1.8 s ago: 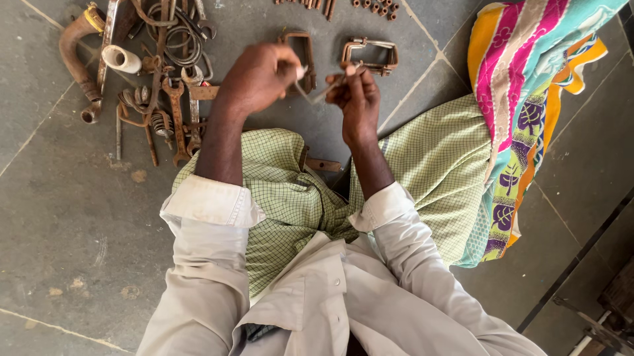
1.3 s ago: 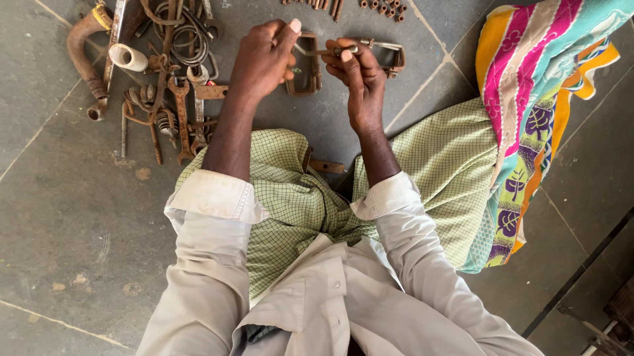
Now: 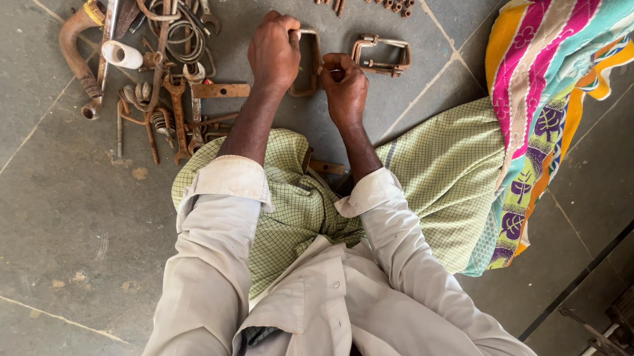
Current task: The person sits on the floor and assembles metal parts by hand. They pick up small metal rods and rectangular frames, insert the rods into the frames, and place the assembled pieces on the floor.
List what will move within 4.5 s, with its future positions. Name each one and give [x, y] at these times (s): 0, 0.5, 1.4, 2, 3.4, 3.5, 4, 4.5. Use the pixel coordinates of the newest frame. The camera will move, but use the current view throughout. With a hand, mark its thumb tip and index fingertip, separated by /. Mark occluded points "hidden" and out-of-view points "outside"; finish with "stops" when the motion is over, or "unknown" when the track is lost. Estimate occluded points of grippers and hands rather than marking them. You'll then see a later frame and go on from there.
left hand: [296, 32]/[296, 29] [295, 32]/[295, 31] [276, 68]/[273, 78] [286, 60]/[278, 64] [282, 45]/[267, 50] [269, 29]/[259, 38] [225, 87]/[216, 86] [236, 112]/[232, 104]
right hand: [322, 68]/[326, 58] [321, 70]/[326, 59] [316, 69]/[324, 57] [317, 69]/[324, 59] [329, 78]/[332, 76] [324, 100]/[323, 102] [284, 170]/[276, 158] [291, 164]/[285, 160]

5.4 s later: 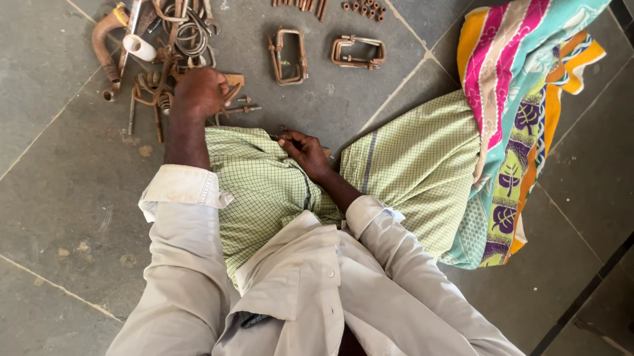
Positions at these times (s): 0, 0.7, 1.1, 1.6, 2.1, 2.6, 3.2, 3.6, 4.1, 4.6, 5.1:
long rusty bolt: hidden [257, 96] [319, 91] [329, 51] [319, 35] [259, 7] outside outside outside outside hidden
rusty square U-bolt: [232, 93] [226, 84] [222, 79] [222, 79] [222, 79] hidden hidden hidden hidden hidden hidden
left hand: [224, 99]/[224, 96] [252, 81]/[248, 66] [308, 79]/[305, 74] [318, 69]/[313, 60] [307, 50]/[306, 51] [265, 25]/[258, 28] [270, 12]/outside [263, 6]/outside outside outside outside
right hand: [281, 142]/[278, 140] [286, 136]/[283, 133] [324, 102]/[321, 92] [333, 62]/[334, 59] [328, 53]/[336, 47] [321, 107]/[325, 105] [320, 108]/[323, 104] stops

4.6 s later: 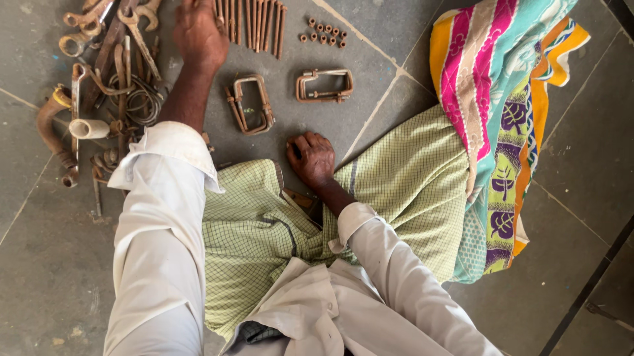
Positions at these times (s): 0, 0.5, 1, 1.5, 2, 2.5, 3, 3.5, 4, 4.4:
left hand: [218, 24]/outside [223, 16]/[216, 10] [230, 17]/[219, 9] unknown

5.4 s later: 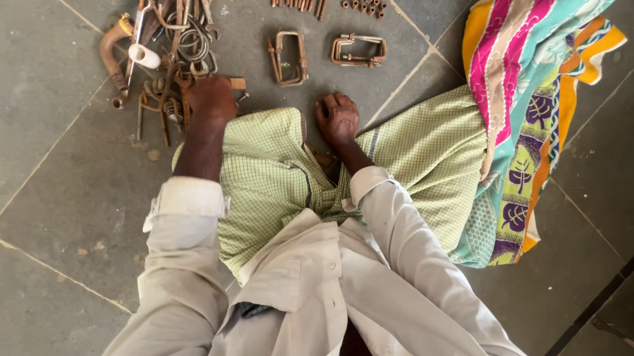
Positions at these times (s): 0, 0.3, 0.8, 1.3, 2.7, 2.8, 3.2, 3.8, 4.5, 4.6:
rusty square U-bolt: hidden hidden [234, 46] hidden [236, 44] [239, 45] [238, 22] [259, 18] [289, 13] [284, 42]
left hand: [229, 100]/[224, 91] [233, 95]/[229, 91] [224, 47]/[227, 51] [234, 62]/[228, 64] [235, 81]/[227, 73] [237, 79]/[225, 74] [246, 61]/[240, 66] outside [273, 44]/[274, 40] [272, 41]/[273, 34]

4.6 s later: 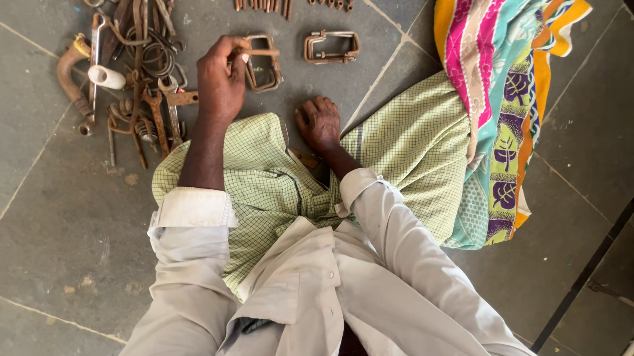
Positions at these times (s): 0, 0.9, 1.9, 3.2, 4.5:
rusty square U-bolt: [260, 52] [293, 112] [301, 129] [252, 71] [252, 69]
left hand: [247, 53]/[247, 46] [274, 91]/[279, 87] [293, 106]/[291, 101] [247, 72]/[253, 72] [249, 72]/[241, 73]
right hand: [299, 111]/[305, 109] [313, 105]/[309, 106] [315, 111]/[311, 110] [312, 112]/[317, 105] [313, 115]/[317, 106]

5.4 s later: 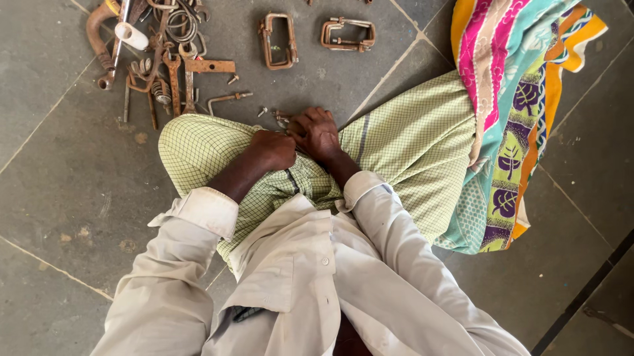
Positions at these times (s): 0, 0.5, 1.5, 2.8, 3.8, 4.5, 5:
flat rusty plate with holes: [211, 66] [211, 66] [211, 66] [189, 55] [210, 79] stops
left hand: [287, 156]/[279, 161] [268, 139]/[268, 136] [210, 79]/[200, 68] [181, 63]/[175, 50] [166, 85]/[142, 77] [136, 43]/[133, 33] [166, 69]/[160, 71]
right hand: [292, 132]/[295, 122] [308, 114]/[316, 103] [291, 118]/[294, 111] [295, 122]/[301, 103] stops

